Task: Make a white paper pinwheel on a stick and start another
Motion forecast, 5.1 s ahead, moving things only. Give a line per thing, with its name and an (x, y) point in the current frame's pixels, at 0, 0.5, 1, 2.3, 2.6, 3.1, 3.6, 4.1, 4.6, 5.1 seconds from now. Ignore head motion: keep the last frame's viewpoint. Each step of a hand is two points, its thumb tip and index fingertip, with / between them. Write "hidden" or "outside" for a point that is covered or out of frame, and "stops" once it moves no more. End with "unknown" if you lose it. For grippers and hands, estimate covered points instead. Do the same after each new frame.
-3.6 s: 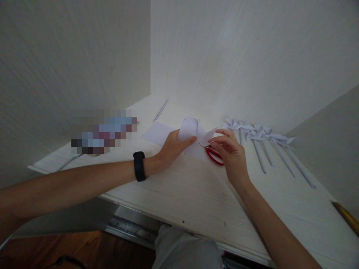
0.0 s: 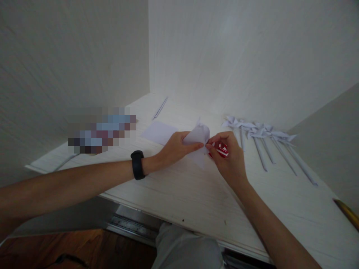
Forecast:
right hand: (209, 145)/(213, 142) (208, 145)/(212, 143) (206, 146)/(211, 139) (206, 145)/(213, 132) (203, 147)/(216, 127) (189, 159)/(191, 156) (203, 146)/(203, 148) (206, 144)/(205, 147) (206, 144)/(207, 150) (207, 145)/(208, 151)

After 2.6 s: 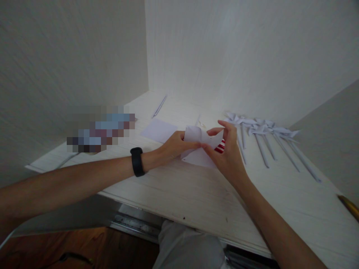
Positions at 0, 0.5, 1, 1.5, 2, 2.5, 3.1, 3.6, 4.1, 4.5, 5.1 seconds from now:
white paper pinwheel head: (201, 144) (199, 137) (200, 137) (202, 137) stops
left hand: (204, 145)/(203, 142) (204, 140)/(201, 143) (202, 137)/(200, 137) (202, 139)/(199, 140) (203, 140)/(201, 139) (204, 141)/(199, 140) (206, 141)/(202, 141) (204, 137)/(200, 138) (205, 140)/(200, 140) stops
right hand: (204, 144)/(217, 123) (189, 157)/(191, 153) (204, 143)/(204, 145) (207, 140)/(206, 144) (207, 141)/(208, 147) (208, 142)/(208, 148) (207, 141)/(209, 148) (214, 136)/(215, 130) (210, 137)/(205, 135) (210, 137)/(205, 134) (207, 140)/(205, 134)

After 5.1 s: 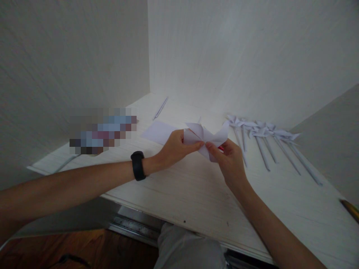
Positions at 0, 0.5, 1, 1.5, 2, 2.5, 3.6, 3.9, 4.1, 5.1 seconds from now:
left hand: (205, 144)/(200, 144) (192, 119)/(206, 136) (208, 143)/(211, 140) (207, 145)/(207, 141) (206, 142)/(205, 140) (206, 142)/(204, 141) (210, 141)/(205, 144) (202, 131)/(205, 145) (206, 141)/(204, 145) (209, 146)/(196, 143)

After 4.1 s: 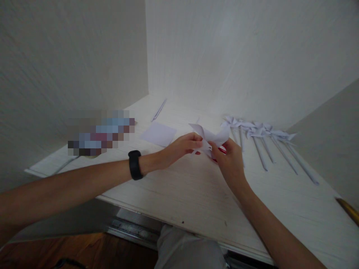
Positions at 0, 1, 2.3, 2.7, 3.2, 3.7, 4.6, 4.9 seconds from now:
white paper pinwheel head: (208, 140) (205, 142) (203, 143) stops
left hand: (203, 142)/(201, 145) (206, 147)/(194, 144) (204, 143)/(201, 146) (204, 143)/(202, 144) (203, 143)/(201, 145) stops
right hand: (209, 142)/(209, 136) (205, 144)/(205, 139) (204, 145)/(202, 141) (204, 144)/(201, 143) (203, 145)/(201, 141) (204, 145)/(201, 145) (204, 145)/(201, 143) (203, 145)/(200, 147)

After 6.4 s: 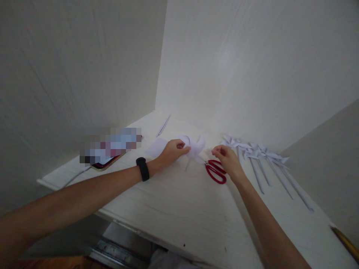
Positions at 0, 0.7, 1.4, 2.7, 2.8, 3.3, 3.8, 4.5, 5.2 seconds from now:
white paper pinwheel head: (191, 149) (193, 156) (194, 156) (196, 161) (196, 162) (195, 161) (196, 159) (196, 159) (203, 167)
small thin pin: (210, 150) (207, 165) (205, 165) (198, 164) (198, 164) (199, 163) (199, 162) hidden hidden
left hand: (191, 148)/(185, 151) (193, 156)/(192, 157) (193, 156)/(193, 156) (197, 164)/(196, 163) (196, 164)/(196, 164) (196, 163)/(195, 164) (195, 161)/(193, 163) (196, 162)/(195, 163) (202, 165)/(205, 160)
right hand: (212, 151)/(212, 153) (211, 164)/(206, 165) (206, 177)/(209, 179) (201, 163)/(202, 163) (201, 163)/(202, 163) (202, 165)/(202, 164) (202, 163)/(201, 164) (200, 162)/(202, 163) (204, 167)/(201, 162)

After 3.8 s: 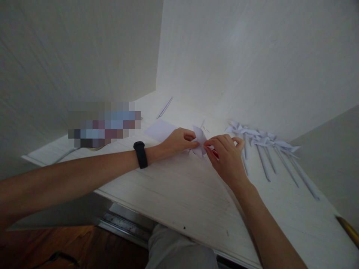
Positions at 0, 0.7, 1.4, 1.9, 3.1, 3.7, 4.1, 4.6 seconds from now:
white paper pinwheel head: (200, 143) (200, 143) (207, 150) (209, 155) (208, 148) (216, 148) (230, 136) (215, 151)
left hand: (199, 145)/(197, 146) (200, 145)/(198, 146) (207, 148)/(210, 144) (207, 151)/(210, 147) (206, 141)/(212, 143) (192, 119)/(198, 132) (197, 131)/(196, 134) (183, 142)/(181, 143)
right hand: (207, 146)/(206, 147) (205, 146)/(206, 147) (209, 151)/(206, 146) (205, 154)/(202, 152) (209, 150)/(206, 149) (213, 147)/(207, 144) (228, 140)/(226, 139) (219, 150)/(213, 149)

